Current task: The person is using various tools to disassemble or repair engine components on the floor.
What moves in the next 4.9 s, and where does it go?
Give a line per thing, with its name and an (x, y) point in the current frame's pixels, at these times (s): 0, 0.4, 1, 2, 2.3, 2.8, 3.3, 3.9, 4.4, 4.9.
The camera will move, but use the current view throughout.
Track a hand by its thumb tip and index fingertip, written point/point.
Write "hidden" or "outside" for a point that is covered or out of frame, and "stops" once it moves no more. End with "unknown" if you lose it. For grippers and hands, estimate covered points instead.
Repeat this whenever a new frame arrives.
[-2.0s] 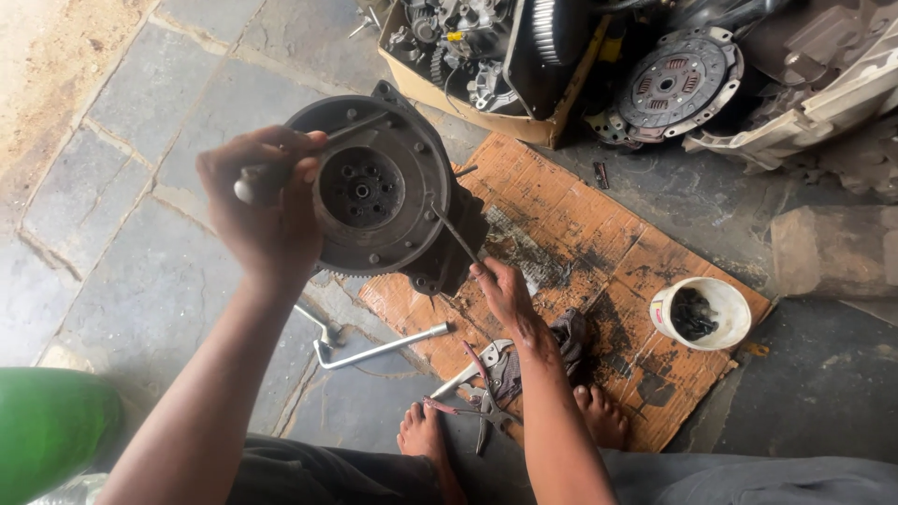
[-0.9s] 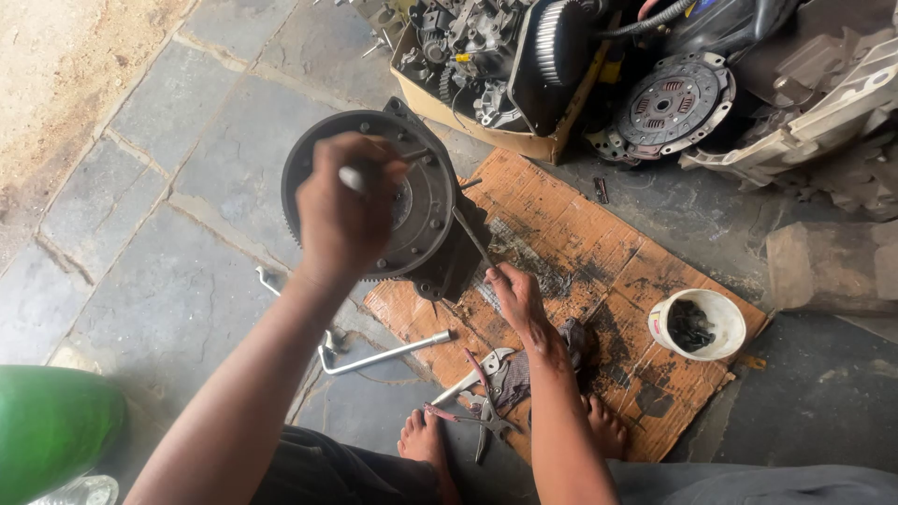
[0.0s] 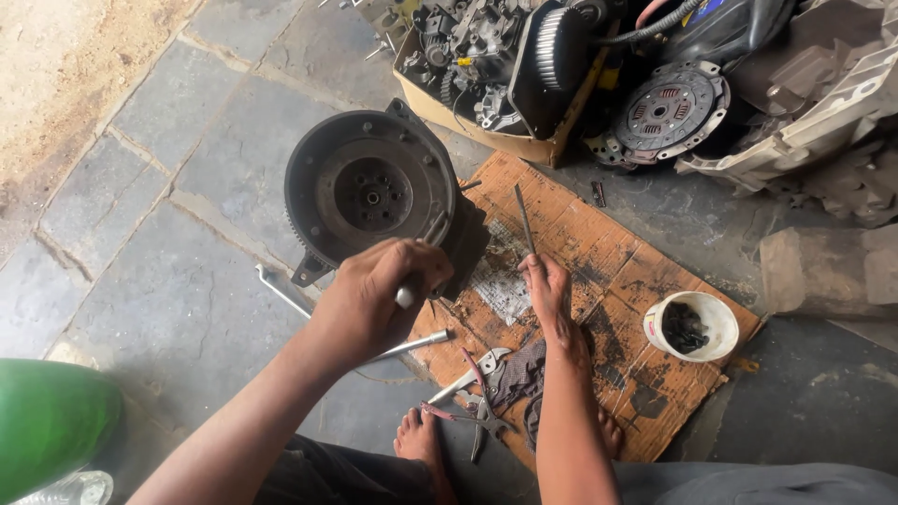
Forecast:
screwdriver with grimy clear handle: (408, 293) (427, 284) (318, 226) (346, 229) (326, 255) (414, 218) (308, 144) (436, 275) (301, 128) (392, 10)
left hand: (428, 272)/(427, 266) (454, 281)/(450, 270) (339, 223)/(334, 212) (382, 222)/(371, 237) (361, 257)/(337, 269) (417, 261)/(427, 220) (338, 146)/(346, 166) (537, 327)/(497, 294) (373, 147)/(322, 109) (450, 41)/(393, 11)

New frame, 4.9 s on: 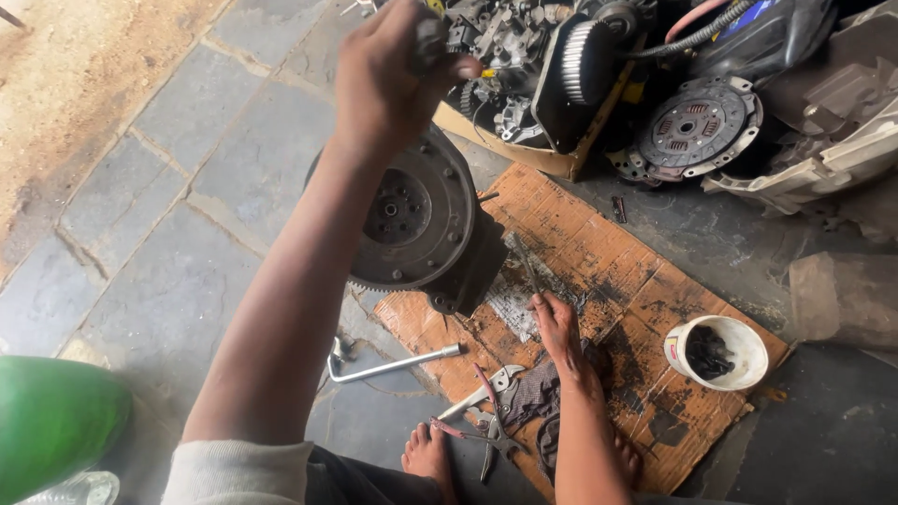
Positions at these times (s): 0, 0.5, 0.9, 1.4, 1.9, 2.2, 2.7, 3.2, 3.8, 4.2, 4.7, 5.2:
screwdriver with grimy clear handle: (427, 42) (356, 64) (325, 181) (390, 230) (363, 239) (300, 211) (250, 208) (234, 168) (331, 188) (424, 183) (426, 182) (551, 170)
long green-handled flat screwdriver: (533, 281) (534, 284) (534, 285) (535, 278) (440, 247) (310, 233) (290, 218) (291, 232) (238, 221) outside (17, 407) (39, 404)
left hand: (483, 76)/(427, 43) (429, 100)/(385, 65) (387, 171)/(352, 180) (435, 198)/(410, 221) (414, 303)/(383, 179) (345, 226)/(336, 182) (268, 267)/(278, 162) (265, 227)/(286, 169) (313, 255)/(293, 159) (158, 362)/(100, 277) (172, 371)/(158, 309) (185, 372)/(182, 312)
right hand: (536, 295)/(529, 312) (533, 297)/(528, 314) (535, 296)/(529, 313) (536, 292)/(530, 309) (471, 282)/(442, 258) (346, 289)/(336, 286) (322, 234)/(321, 211) (357, 317)/(350, 268) (345, 222)/(331, 211) (365, 217)/(358, 213) (355, 208)/(352, 204) (474, 151)/(472, 157)

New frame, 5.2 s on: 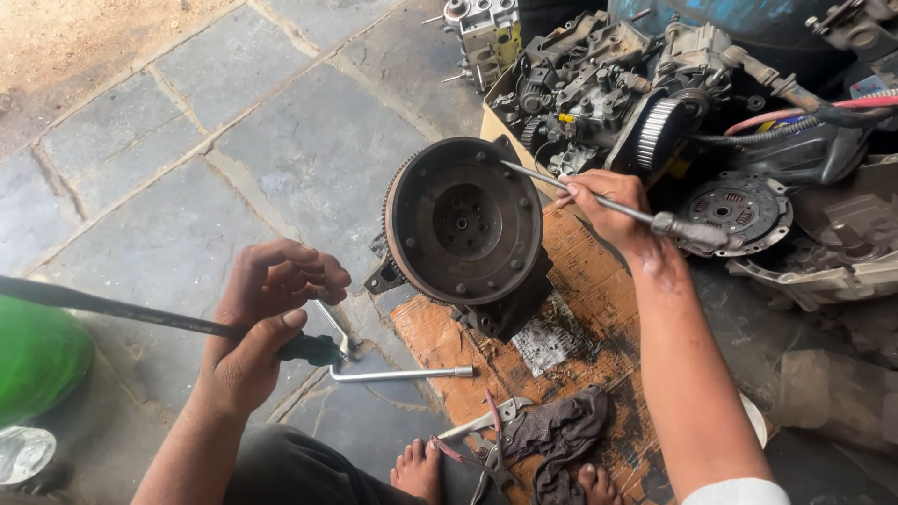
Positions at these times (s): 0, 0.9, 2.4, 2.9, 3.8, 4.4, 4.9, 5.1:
screwdriver with grimy clear handle: (631, 213) (578, 144) (623, 190) (623, 213) (610, 289) (540, 188) (531, 158) (539, 160)
long green-handled flat screwdriver: (152, 316) (188, 315) (170, 336) (187, 339) (172, 335) (190, 331) stops
left hand: (301, 317)/(306, 256) (316, 321)/(328, 260) (309, 336)/(319, 273) (314, 340)/(324, 275) (313, 341)/(326, 271) (314, 333)/(330, 270) (321, 330)/(335, 271) (312, 334)/(328, 271)
right hand: (566, 178)/(557, 183) (510, 144)/(523, 156) (564, 185)/(580, 200) (561, 224)/(566, 234) (540, 301)/(543, 293) (465, 208)/(468, 226) (459, 182)/(459, 203) (474, 169)/(474, 195)

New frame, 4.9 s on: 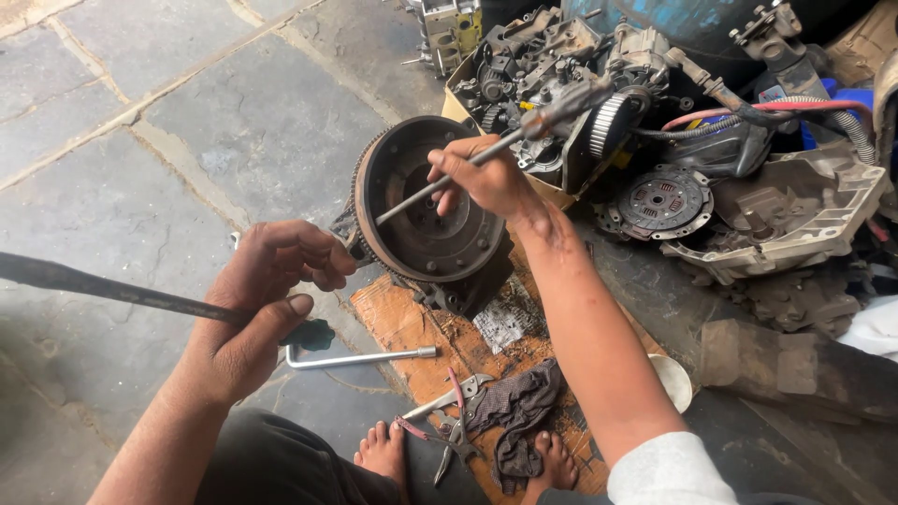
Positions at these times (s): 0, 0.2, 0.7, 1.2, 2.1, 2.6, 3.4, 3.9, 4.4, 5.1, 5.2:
screwdriver with grimy clear handle: (502, 144) (508, 146) (526, 150) (506, 165) (579, 256) (596, 272) (569, 283) (549, 236) (541, 235) (503, 246) (505, 255)
long green-handled flat screwdriver: (161, 300) (157, 307) (157, 308) (159, 306) (224, 256) (215, 259) (222, 259) (226, 270) (236, 279) (235, 274) (231, 273)
left hand: (310, 304)/(325, 244) (299, 310)/(317, 243) (302, 309)/(319, 243) (300, 310)/(315, 244) (314, 282)/(339, 231) (307, 286)/(334, 231) (312, 288)/(341, 234) (318, 302)/(356, 245) (331, 304)/(371, 250) (337, 303)/(373, 249) (338, 303)/(376, 248)
right hand: (433, 164)/(431, 185) (448, 152)/(445, 178) (461, 127)/(450, 150) (431, 154)/(427, 175) (547, 227)/(537, 218) (554, 233)/(541, 239) (534, 244)/(524, 244) (517, 199)/(506, 195) (507, 199)/(499, 192) (468, 209)/(461, 201) (460, 227)/(452, 219)

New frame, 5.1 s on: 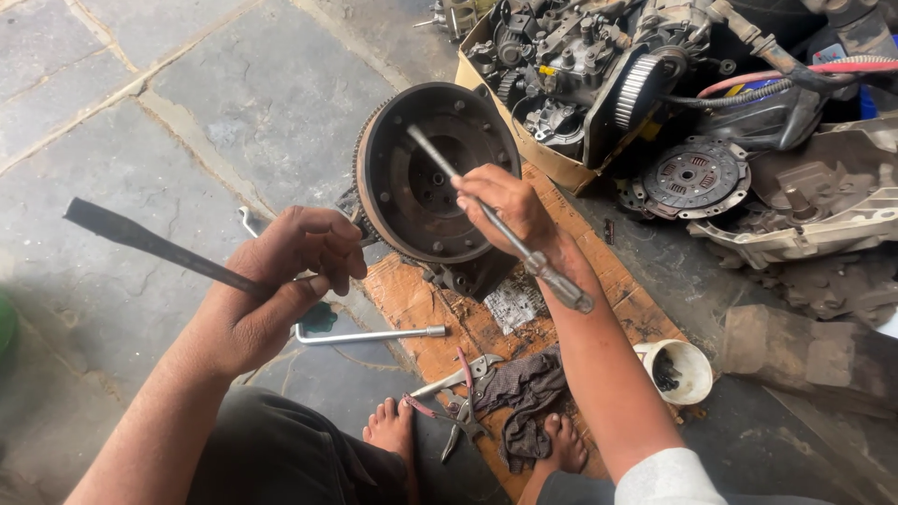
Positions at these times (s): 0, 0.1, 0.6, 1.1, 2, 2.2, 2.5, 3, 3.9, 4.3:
screwdriver with grimy clear handle: (505, 229) (506, 239) (560, 255) (534, 212) (586, 188) (572, 168) (556, 203) (566, 295) (553, 251) (559, 246)
long green-handled flat screwdriver: (199, 264) (195, 263) (204, 279) (186, 279) (179, 277) (186, 272) (171, 279) (173, 277) (135, 290) (148, 294)
left hand: (313, 293)/(351, 236) (314, 294)/(354, 235) (302, 305)/(342, 240) (300, 305)/(341, 239) (309, 299)/(347, 239) (307, 296)/(343, 238) (297, 300)/(332, 241) (303, 301)/(340, 241) (289, 308)/(328, 245) (287, 310)/(324, 250)
right hand: (468, 189)/(461, 181) (458, 209)/(450, 200) (499, 262)/(491, 259) (493, 196)/(471, 206) (519, 190)/(507, 207) (507, 192)/(508, 205) (527, 180)/(516, 182) (521, 267)/(511, 252) (520, 219)/(512, 191) (524, 213)/(516, 189)

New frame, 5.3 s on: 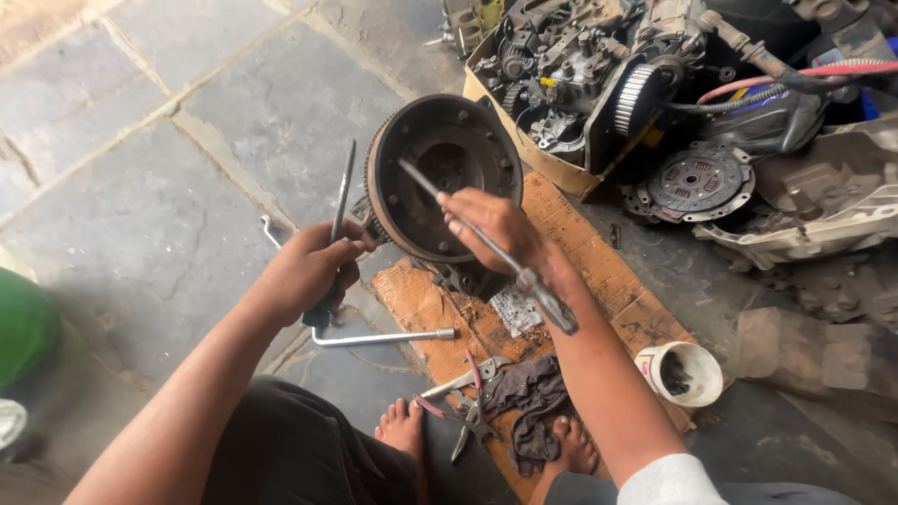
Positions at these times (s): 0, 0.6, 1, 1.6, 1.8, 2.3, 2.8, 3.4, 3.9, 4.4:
screwdriver with grimy clear handle: (494, 248) (552, 242) (533, 250) (536, 260) (560, 250) (544, 273) (524, 266) (501, 263) (494, 270) (507, 264)
left hand: (361, 245)/(373, 251) (350, 247)/(363, 232) (344, 244)/(354, 229) (342, 240)/(352, 230) (342, 246)/(350, 232) (337, 244)/(344, 231) (343, 245)/(351, 230) (343, 239)/(351, 224) stops
right hand: (459, 209)/(445, 187) (492, 241)/(475, 240) (490, 236)/(469, 232) (490, 246)/(470, 240) (506, 243)/(487, 243) (499, 267)/(477, 259) (482, 259)/(466, 257) (459, 252)/(444, 252) (460, 246)/(440, 246) (470, 241)/(448, 244)

